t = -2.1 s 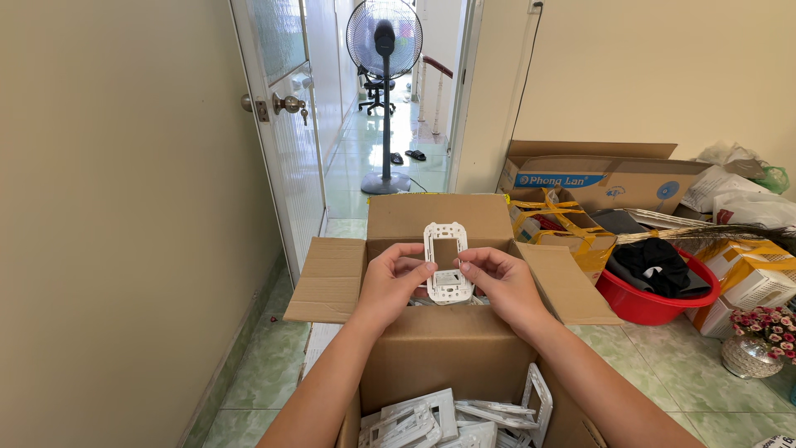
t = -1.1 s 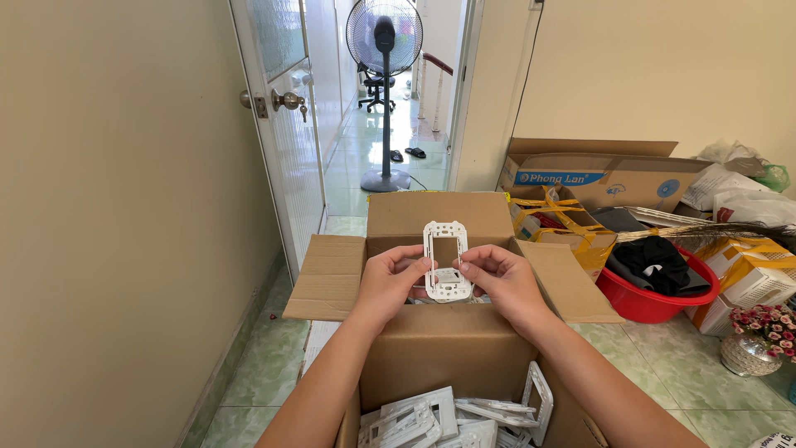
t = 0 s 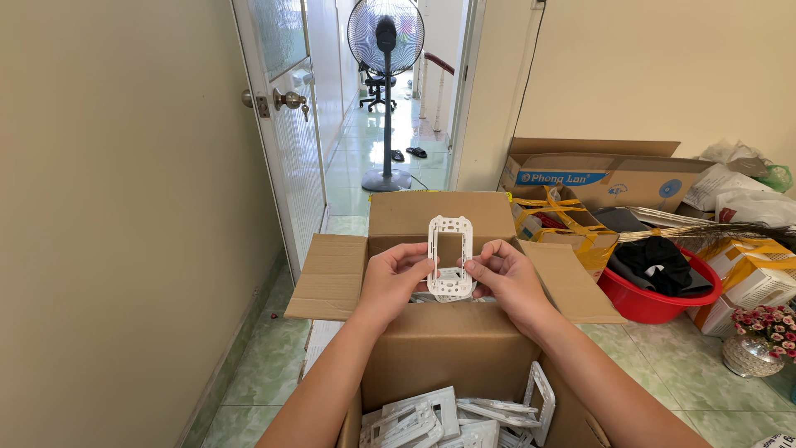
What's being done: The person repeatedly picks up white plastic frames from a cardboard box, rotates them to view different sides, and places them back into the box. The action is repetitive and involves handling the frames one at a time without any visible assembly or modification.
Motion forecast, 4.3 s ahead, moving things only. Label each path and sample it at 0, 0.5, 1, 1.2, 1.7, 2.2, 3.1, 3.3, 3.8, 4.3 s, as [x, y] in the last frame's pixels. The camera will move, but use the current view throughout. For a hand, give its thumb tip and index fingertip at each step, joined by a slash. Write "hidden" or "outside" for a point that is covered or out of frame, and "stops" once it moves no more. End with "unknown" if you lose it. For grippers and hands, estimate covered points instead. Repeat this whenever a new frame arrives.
white perforated plastic mounting frame: [450, 258] [445, 271] [444, 307] [435, 294] [441, 284] stops
white perforated plastic mounting frame: [407, 428] [407, 428] [407, 428] [407, 428] [407, 428] [404, 432] [425, 392] [442, 320] [449, 257] [448, 254]
left hand: [437, 263]/[433, 247] [439, 280]/[442, 259] [398, 246]/[401, 252] [400, 250]/[399, 254] [410, 256]/[404, 254] [408, 256]/[407, 256] [414, 264]/[416, 264] [440, 265]/[423, 285] [431, 261]/[435, 268] [433, 266]/[431, 263]
right hand: [464, 263]/[481, 259] [446, 287]/[469, 281] [450, 297]/[441, 296] [451, 284]/[443, 279] [437, 326]/[428, 323] [442, 447]/[413, 419] [439, 417]/[460, 372] [446, 334]/[472, 325] [463, 269]/[482, 215] [461, 260]/[456, 252]

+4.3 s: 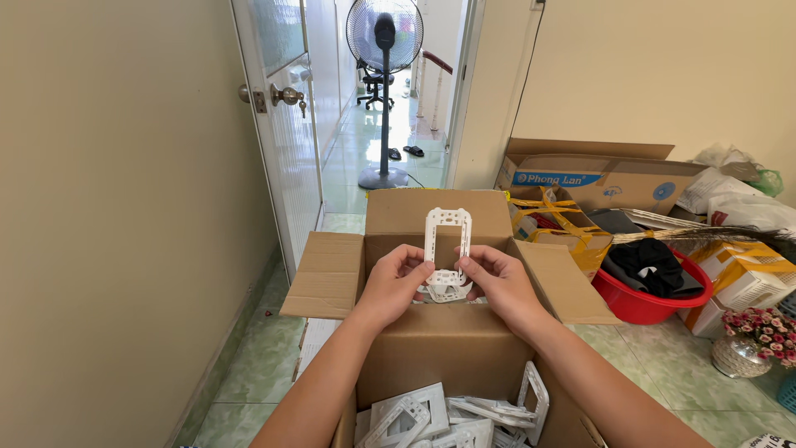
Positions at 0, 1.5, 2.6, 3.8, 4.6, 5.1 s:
left hand: [433, 265]/[430, 261] [434, 261]/[425, 243] [436, 262]/[426, 248] [432, 264]/[431, 247] [432, 260]/[433, 259] [437, 261]/[427, 240]
right hand: [460, 259]/[455, 251] [468, 260]/[473, 246] [465, 263]/[470, 258] [459, 270]/[481, 264] [462, 261]/[459, 255] [475, 265]/[459, 249]

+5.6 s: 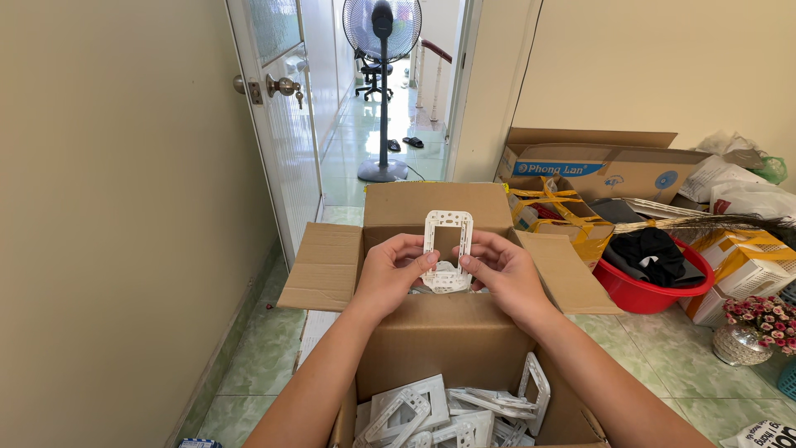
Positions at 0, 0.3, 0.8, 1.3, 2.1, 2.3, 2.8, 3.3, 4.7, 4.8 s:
white perforated plastic mounting frame: [448, 250] [452, 252] [450, 249] [447, 257] [447, 251] [449, 250] [454, 255] [448, 248] [434, 274] [434, 274]
left hand: [438, 256]/[432, 243] [437, 264]/[436, 249] [436, 254]/[434, 242] [432, 247]/[433, 247] [432, 251]/[422, 237] [437, 251]/[427, 239] [454, 277]/[443, 247] [430, 261]/[428, 236] [400, 243]/[393, 242] [402, 244]/[394, 242]
right hand: [459, 260]/[462, 235] [460, 260]/[459, 247] [464, 253]/[470, 238] [463, 250]/[456, 245] [459, 256]/[462, 248] [461, 256]/[471, 252] [461, 263]/[471, 260] [460, 255]/[480, 253] [439, 288]/[426, 285] [436, 292]/[427, 287]

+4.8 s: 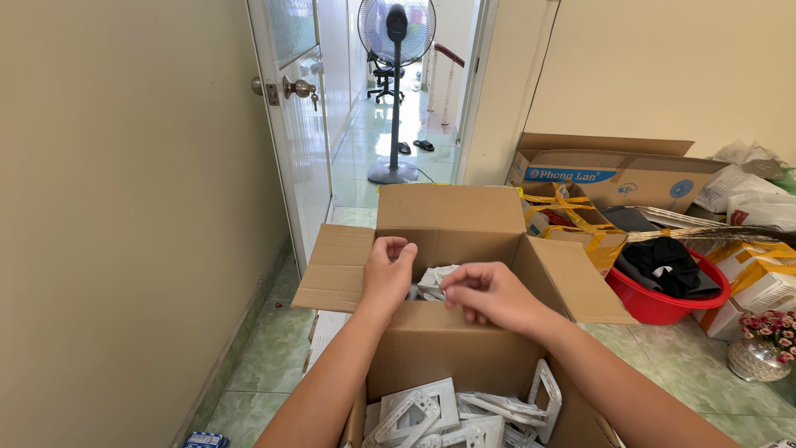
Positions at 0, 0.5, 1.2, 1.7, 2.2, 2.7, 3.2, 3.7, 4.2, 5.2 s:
white rectangular cover plate: [419, 409] [419, 409] [397, 414] [443, 349] [465, 261] [457, 255] stops
left hand: [415, 248]/[407, 245] [412, 249]/[409, 246] [414, 252]/[411, 248] [431, 251]/[434, 260] [447, 258]/[446, 258] [444, 259]/[438, 256] [442, 262]/[439, 253] [444, 260]/[440, 247] [446, 256]/[441, 252] [447, 256]/[439, 245]
right hand: [449, 296]/[439, 290] [467, 411]/[452, 409] [429, 402]/[432, 394] [461, 309]/[435, 299] [481, 240]/[482, 220] [471, 257]/[468, 242] [472, 260]/[473, 246] [473, 259]/[475, 241] [477, 256]/[473, 249] [478, 259]/[483, 255]

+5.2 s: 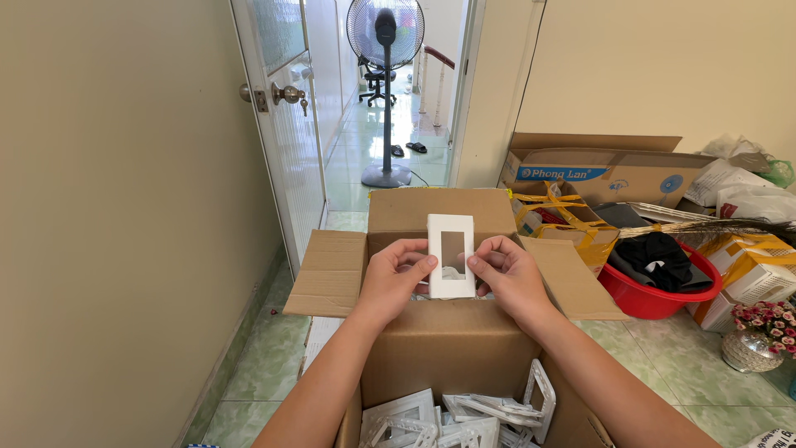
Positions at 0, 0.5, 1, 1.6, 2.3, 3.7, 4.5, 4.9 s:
left hand: [437, 258]/[429, 247] [457, 273]/[450, 267] [433, 254]/[429, 250] [435, 264]/[436, 256] [437, 257]/[432, 258] [435, 262]/[436, 251] [431, 250]/[433, 248] [423, 241]/[432, 254]
right hand: [468, 260]/[473, 256] [462, 267]/[469, 265] [468, 259]/[481, 255] [458, 275]/[474, 262] [464, 254]/[465, 251] [463, 264]/[465, 253] [468, 258]/[463, 251] [475, 245]/[459, 253]

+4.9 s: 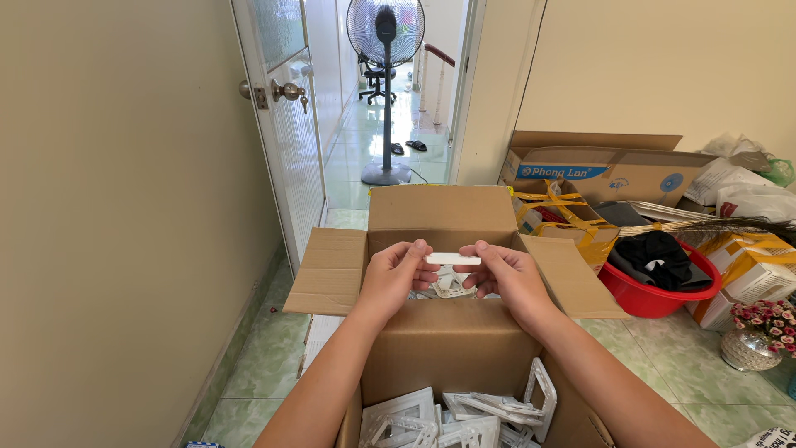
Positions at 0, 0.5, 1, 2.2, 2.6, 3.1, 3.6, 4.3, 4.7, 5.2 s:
white rectangular cover plate: [453, 259] [449, 250] [461, 256] [443, 254] [453, 255] [414, 283] hidden hidden hidden hidden
white cover plate in clear wrap: [400, 414] [400, 414] [400, 414] [400, 414] [400, 414] [400, 414] [400, 414] [393, 419] [438, 312] [442, 240]
left hand: [423, 239]/[433, 252] [432, 257]/[419, 243] [465, 286]/[452, 252] [433, 262]/[432, 250] [408, 228]/[414, 246] [384, 232]/[384, 241] [396, 241]/[395, 245] [400, 251]/[401, 252] [428, 249]/[431, 266] [432, 251]/[432, 253]
right hand: [476, 243]/[460, 251] [465, 260]/[467, 250] [465, 264]/[474, 260] [454, 275]/[476, 265] [470, 264]/[472, 245] [430, 270]/[425, 279] [433, 376]/[423, 375] [434, 419]/[431, 408] [453, 285]/[441, 284] [462, 240]/[460, 230]

